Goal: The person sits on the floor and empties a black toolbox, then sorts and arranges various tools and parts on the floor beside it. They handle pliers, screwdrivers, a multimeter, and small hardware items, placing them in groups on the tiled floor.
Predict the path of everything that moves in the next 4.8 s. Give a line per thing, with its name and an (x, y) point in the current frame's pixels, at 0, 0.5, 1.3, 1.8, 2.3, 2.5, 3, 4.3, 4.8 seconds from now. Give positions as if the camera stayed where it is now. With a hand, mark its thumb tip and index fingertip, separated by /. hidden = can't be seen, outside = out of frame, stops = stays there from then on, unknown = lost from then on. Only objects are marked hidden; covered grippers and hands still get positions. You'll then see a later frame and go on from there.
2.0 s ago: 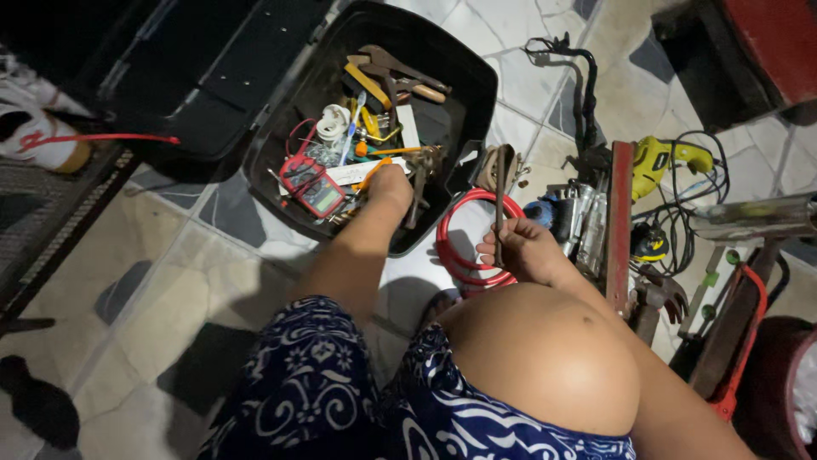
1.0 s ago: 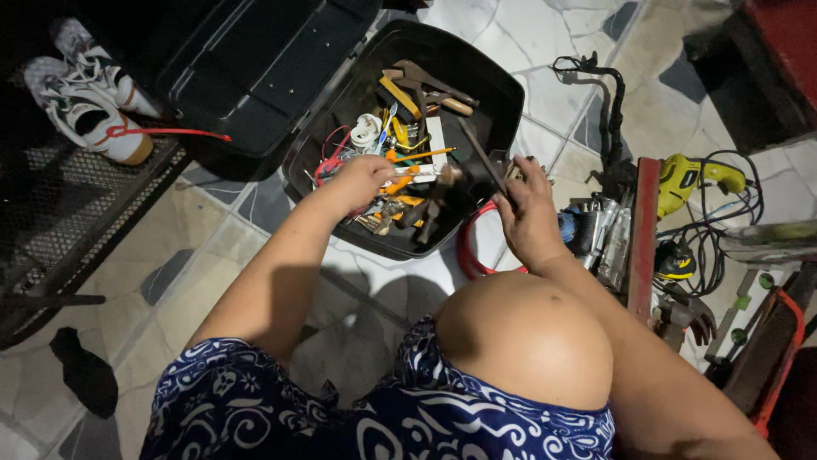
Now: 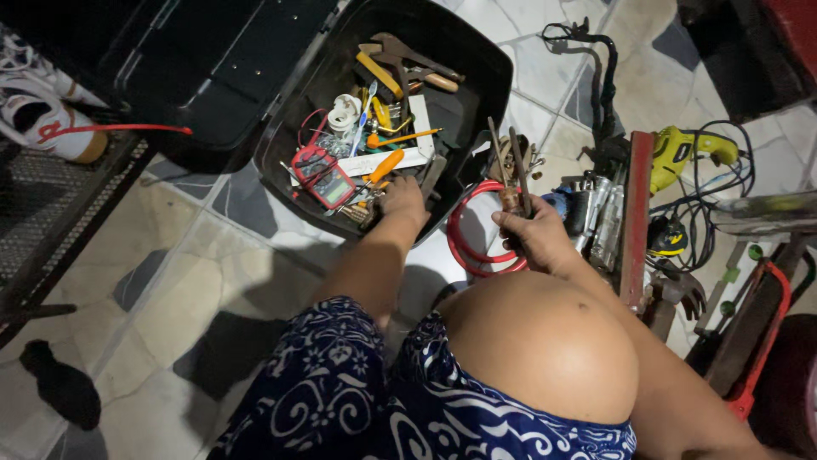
dark narrow metal file: (521, 179) (531, 180) (546, 166) (578, 196) (590, 188) (580, 170) (576, 113) (560, 100) (567, 102)
wooden-handled chisel: (507, 187) (518, 187) (534, 171) (565, 194) (575, 188) (564, 173) (562, 122) (554, 102) (573, 124)
wide flat metal file: (433, 178) (417, 156) (505, 154) (557, 176) (563, 180) (550, 165) (548, 124) (540, 104) (549, 108)
coiled red hose: (489, 230) (489, 230) (489, 230) (489, 230) (497, 223) (498, 226) (501, 223) (505, 215) (505, 215)
left hand: (423, 205)/(409, 181) (420, 188)/(410, 180) (522, 179)/(540, 188) (546, 210)/(554, 200) (503, 186)/(505, 176) (501, 183)/(509, 170) (477, 214)/(487, 213) (475, 227)/(490, 216) (313, 96)/(315, 89)
right hand: (497, 217)/(502, 204) (512, 206)/(510, 202) (513, 202)/(529, 186) (557, 214)/(561, 200) (556, 210)/(574, 194) (548, 199)/(572, 183) (551, 148)/(578, 127) (537, 144)/(556, 104) (509, 175)/(512, 137)

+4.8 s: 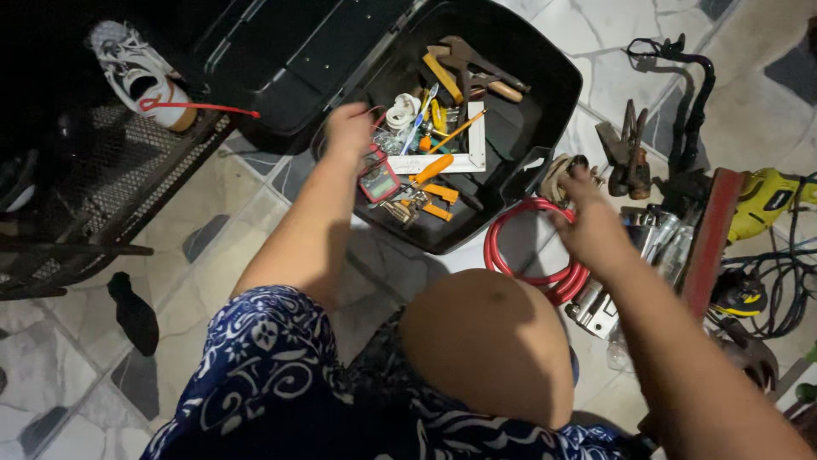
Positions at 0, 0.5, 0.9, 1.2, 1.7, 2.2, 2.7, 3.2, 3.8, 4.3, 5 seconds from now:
red multimeter with leads: (375, 176) (365, 156) (377, 171) (377, 138) (392, 112) (625, 220) (684, 248) (637, 320) (690, 185) (745, 195) (535, 249)
left hand: (371, 114)/(375, 107) (399, 167)/(333, 150) (389, 152)/(351, 148) (384, 112)/(391, 124) (414, 63)/(430, 77) (659, 217)/(672, 215) (728, 355)/(815, 346) (624, 385)/(620, 304) (741, 222)/(691, 139) outside/(754, 104) (413, 35)/(396, 15)
right hand: (549, 218)/(559, 179) (499, 252)/(496, 207) (504, 254)/(501, 213) (515, 252)/(514, 219) (575, 249)/(581, 217) (596, 259)/(659, 168) (674, 353)/(642, 325) (699, 282)/(686, 279) (750, 237)/(798, 206) (751, 247)/(744, 209) (544, 254)/(548, 251)

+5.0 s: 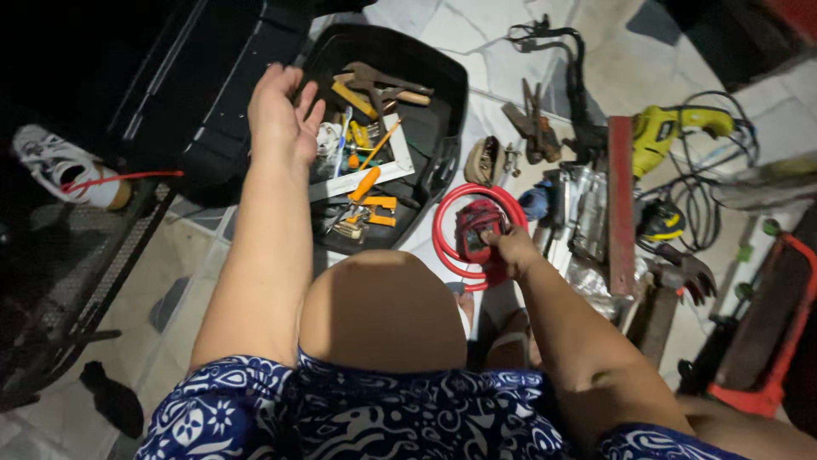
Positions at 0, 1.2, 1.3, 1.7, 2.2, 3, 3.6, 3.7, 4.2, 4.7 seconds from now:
white metal try square: (384, 171) (384, 171) (384, 171) (384, 171) (394, 175) (407, 122) (514, 203) (539, 204) (743, 180) (703, 207)
left hand: (294, 73)/(280, 60) (367, 172)/(374, 165) (388, 172)/(392, 167) (390, 178)/(391, 172) (388, 173)/(390, 169) (400, 144)/(405, 135) (500, 207)/(507, 199) (509, 206)/(518, 196) (685, 74)/outside (584, 137)/(596, 22)
right hand: (483, 232)/(487, 228) (499, 226)/(500, 213) (501, 231)/(501, 217) (501, 232)/(500, 221) (502, 236)/(498, 226) (501, 216)/(503, 197) (542, 211)/(544, 194) (567, 213)/(568, 202) (734, 225)/(722, 220) (692, 244)/(679, 235)

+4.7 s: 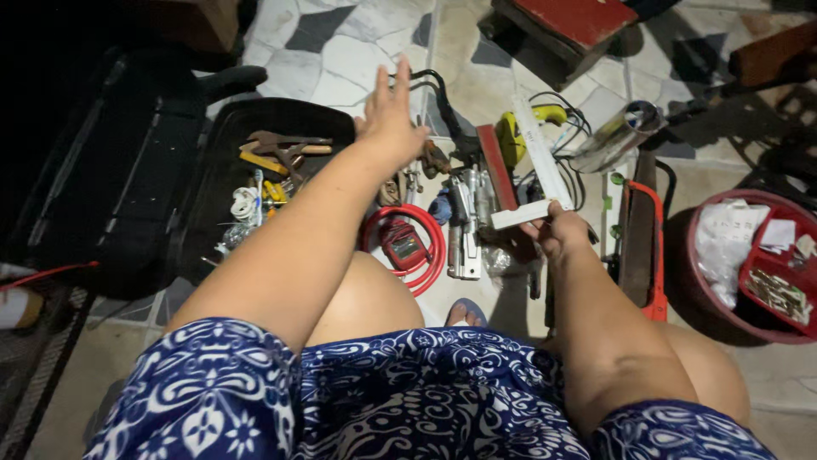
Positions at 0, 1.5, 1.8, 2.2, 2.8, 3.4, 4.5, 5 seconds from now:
white metal try square: (545, 172) (700, 222) (670, 237) (645, 238) (618, 233) stops
left hand: (425, 135)/(400, 56) (394, 174)/(395, 100) (375, 185)/(381, 111) (303, 186)/(303, 104) (234, 184)/(221, 102) (195, 262)/(205, 247) (248, 245)/(234, 226) (259, 247)/(240, 230)
right hand: (552, 203)/(543, 200) (692, 244)/(693, 227) (637, 267)/(628, 241) (617, 273)/(606, 256) (578, 239)/(574, 223) (376, 180)/(361, 178) (354, 244)/(317, 245) (353, 244)/(315, 245)

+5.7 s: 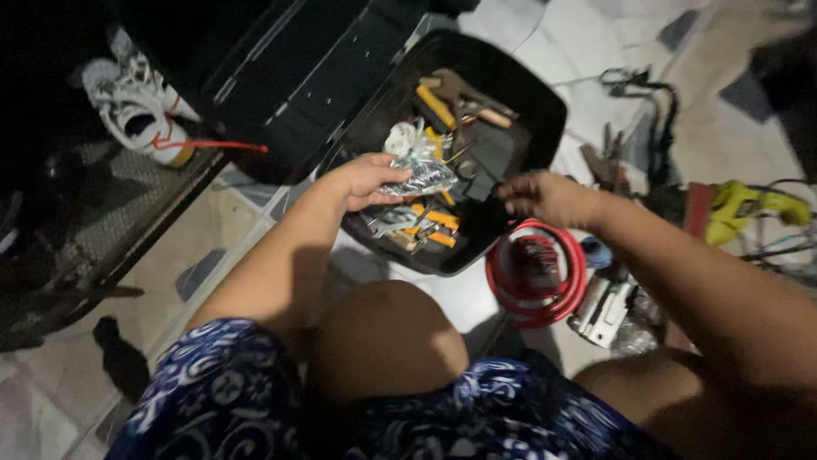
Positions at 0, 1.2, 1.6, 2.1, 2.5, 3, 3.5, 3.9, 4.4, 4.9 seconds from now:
clear bag of screws: (417, 178) (736, 263) outside outside outside outside outside hidden hidden hidden
left hand: (408, 175)/(412, 168) (640, 154)/(638, 180) outside/(802, 225) outside outside outside outside (714, 80)/(684, 88) (497, 126)/(485, 112) (385, 150)/(401, 143)
right hand: (506, 210)/(495, 195) (715, 211)/(674, 202) outside outside outside outside outside outside/(801, 179) (595, 82)/(590, 80) (532, 182)/(530, 172)

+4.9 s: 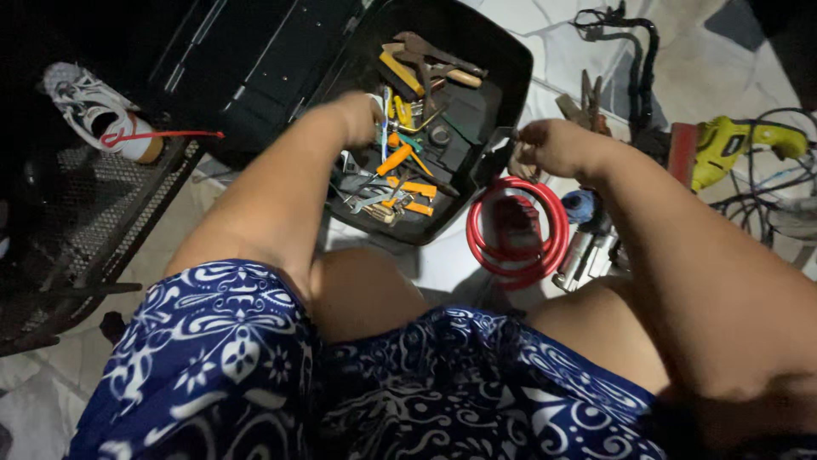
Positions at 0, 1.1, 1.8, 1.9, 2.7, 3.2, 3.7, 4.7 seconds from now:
orange-handled screwdriver: (393, 160) (452, 136) (491, 143) (493, 143) (510, 153) (513, 146) (500, 146) (598, 105)
orange-handled hand riveter: (403, 194) (403, 194) (403, 194) (403, 194) (405, 196) (401, 189) (457, 183) (591, 124)
left hand: (366, 134)/(383, 125) (418, 141)/(426, 143) (374, 185)/(384, 171) (374, 197)/(379, 182) (384, 188)/(385, 182) (373, 185)/(389, 175) (421, 160)/(436, 144) (475, 139)/(512, 54)
right hand: (519, 155)/(518, 144) (467, 161)/(458, 118) (502, 160)/(500, 144) (503, 160)/(499, 144) (519, 170)/(512, 150) (502, 170)/(512, 159) (479, 169)/(481, 158) (556, 129)/(555, 116)

